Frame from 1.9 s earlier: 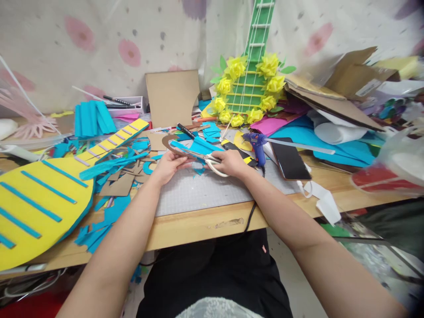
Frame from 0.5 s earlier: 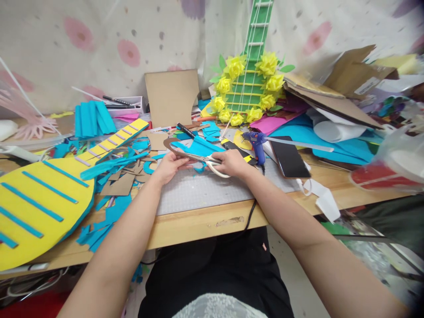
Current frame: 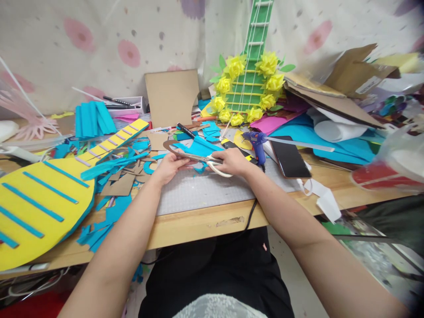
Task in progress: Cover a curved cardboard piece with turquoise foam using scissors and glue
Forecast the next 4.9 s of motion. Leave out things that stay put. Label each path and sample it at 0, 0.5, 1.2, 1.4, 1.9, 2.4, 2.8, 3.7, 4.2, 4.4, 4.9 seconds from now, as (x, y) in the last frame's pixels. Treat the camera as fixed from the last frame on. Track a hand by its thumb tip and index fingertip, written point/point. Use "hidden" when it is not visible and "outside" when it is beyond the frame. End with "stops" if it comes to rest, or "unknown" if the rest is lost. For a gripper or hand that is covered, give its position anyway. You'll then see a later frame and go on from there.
white-handled scissors: (207, 162) (206, 162) (207, 154) (205, 150) (200, 153) stops
curved cardboard piece with turquoise foam facing: (174, 149) (173, 149) (174, 147) (171, 142) (180, 154) (182, 165) (187, 162) (187, 163) (182, 169) stops
left hand: (192, 160)/(190, 156) (192, 160)/(191, 158) (191, 159)/(192, 156) (186, 155)/(186, 152) (187, 157)/(185, 156) (182, 151)/(181, 151) (193, 164)/(193, 161) (191, 161)/(192, 162) (190, 159)/(190, 159) (191, 159)/(191, 160) (193, 160)/(191, 161)
right hand: (207, 168)/(215, 165) (206, 167)/(214, 164) (208, 158)/(216, 158) (209, 158)/(215, 153) (191, 156)/(193, 151) (195, 160)/(196, 156) (194, 161)/(193, 159) (192, 160)/(192, 158) (192, 158)/(192, 154) (191, 161)/(191, 153) (189, 161)/(191, 155)

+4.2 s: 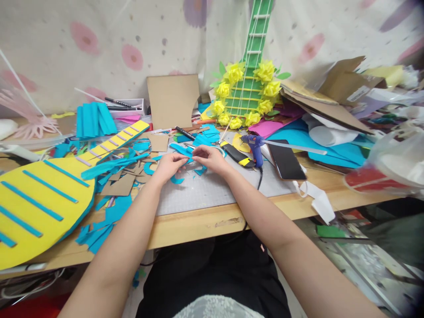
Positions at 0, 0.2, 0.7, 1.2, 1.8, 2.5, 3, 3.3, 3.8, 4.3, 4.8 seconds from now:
curved cardboard piece with turquoise foam facing: (182, 170) (183, 170) (182, 170) (184, 166) (177, 157) (179, 158) (177, 158) (178, 160) stops
blue hot glue gun: (254, 144) (254, 144) (254, 144) (254, 144) (254, 144) (261, 135) (209, 145) stops
left hand: (190, 160)/(190, 161) (191, 160)/(191, 161) (193, 161)/(191, 162) (189, 160)/(188, 159) (173, 147)/(170, 147) (176, 149)/(172, 149) (177, 152)/(175, 151) (181, 154)/(178, 153) stops
right hand: (192, 159)/(192, 155) (192, 162)/(191, 155) (190, 162)/(191, 156) (197, 151)/(199, 151) (249, 155)/(258, 156) (253, 137)/(252, 142) (205, 149)/(209, 158) (204, 151)/(209, 160) stops

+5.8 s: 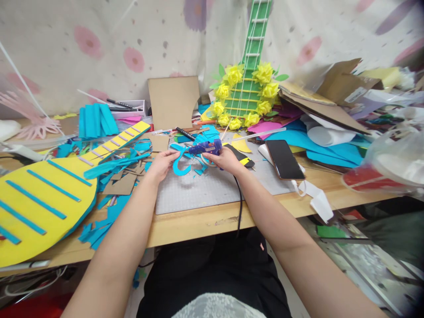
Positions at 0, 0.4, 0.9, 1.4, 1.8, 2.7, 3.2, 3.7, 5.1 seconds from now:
blue hot glue gun: (207, 148) (206, 150) (207, 151) (255, 136) (249, 141) stops
right hand: (202, 154)/(206, 156) (202, 156)/(206, 159) (202, 157)/(210, 163) (247, 139)/(251, 142) (245, 147)/(252, 147) (185, 152)/(196, 145) (181, 152)/(190, 144) (181, 156)/(189, 145) (188, 146)/(194, 152)

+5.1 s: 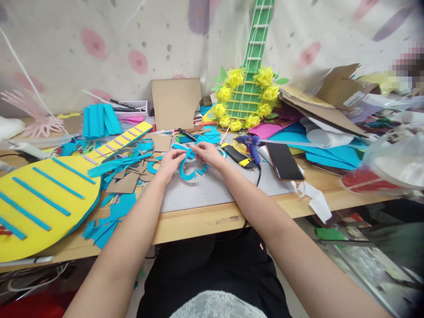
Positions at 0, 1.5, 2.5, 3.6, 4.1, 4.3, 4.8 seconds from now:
white-handled scissors: (208, 153) (208, 153) (208, 153) (208, 153) (208, 153) (206, 153) (200, 146)
curved cardboard piece with turquoise foam facing: (186, 164) (190, 152) (193, 153) (184, 150) (163, 149) (157, 149) (148, 152)
left hand: (189, 154)/(188, 153) (188, 149)/(186, 159) (195, 160)/(193, 156) (180, 146)/(184, 150) (160, 142)/(162, 147) (148, 138)/(157, 149) (133, 137)/(150, 154)
right hand: (190, 146)/(196, 152) (197, 141)/(203, 147) (200, 144)/(202, 144) (191, 151)/(195, 154) (211, 141)/(213, 148) (209, 157)/(209, 151) (202, 153)/(203, 147)

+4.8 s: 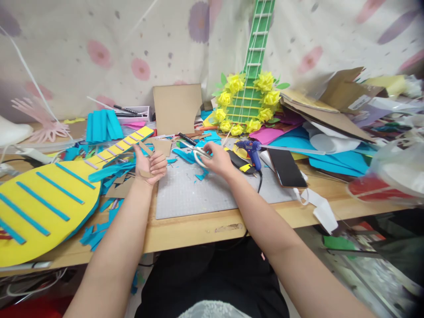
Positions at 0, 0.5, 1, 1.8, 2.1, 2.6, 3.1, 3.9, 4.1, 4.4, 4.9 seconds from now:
white-handled scissors: (197, 153) (190, 175) (190, 175) (190, 175) (190, 175) (190, 175) (190, 175) (190, 175) (190, 175) (190, 173) (201, 161)
curved cardboard piece with turquoise foam facing: (147, 157) (157, 154) (160, 155) (173, 165) (179, 175) (180, 166) (188, 160) (155, 153) (160, 152) (162, 153) (169, 154)
wide turquoise foam piece: (207, 141) (197, 153) (198, 154) (179, 160) (187, 162) (203, 156) (203, 148) (210, 145) stops
left hand: (133, 143)/(149, 160) (154, 145)/(161, 152) (151, 144)/(166, 154) (174, 147)/(188, 151) (174, 145)/(188, 143) (168, 146)/(175, 141) (194, 162)/(192, 159) (166, 148)/(162, 150) (172, 150)/(169, 152) (173, 149)/(171, 151) (179, 151)/(176, 153)
right hand: (202, 158)/(203, 152) (199, 155)/(199, 158) (200, 164)/(203, 163) (183, 161)/(183, 167) (188, 162)/(190, 150) (206, 149)/(209, 141) (192, 157)/(199, 154) (196, 168)/(199, 160) (191, 168)/(194, 159) (188, 171)/(191, 167) (194, 163)/(200, 155)

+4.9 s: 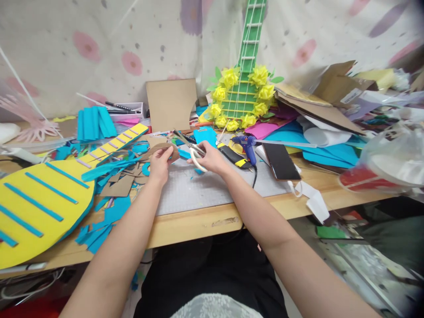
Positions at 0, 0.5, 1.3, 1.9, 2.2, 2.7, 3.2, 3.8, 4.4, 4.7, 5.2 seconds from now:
white-handled scissors: (193, 155) (186, 157) (189, 156) (189, 158) (189, 158) (190, 158) (190, 158) (194, 155) (196, 153) (193, 156) (187, 166)
left hand: (173, 147)/(171, 149) (176, 149)/(174, 151) (178, 151)/(176, 153) (179, 152)/(178, 152) (179, 152)/(177, 153) (179, 152)/(178, 153) (179, 152)/(178, 153) (181, 153)/(179, 154) (181, 156)/(179, 153) (175, 150)/(175, 153) (164, 143)/(169, 159)
right hand: (189, 160)/(196, 151) (185, 171)/(192, 160) (187, 164)/(196, 158) (187, 167)/(196, 160) (188, 165)/(197, 159) (189, 166)/(198, 160) (190, 165)/(198, 161) (191, 161)/(200, 159) (194, 160)/(202, 157) (195, 161)/(201, 157) (191, 170)/(194, 161)

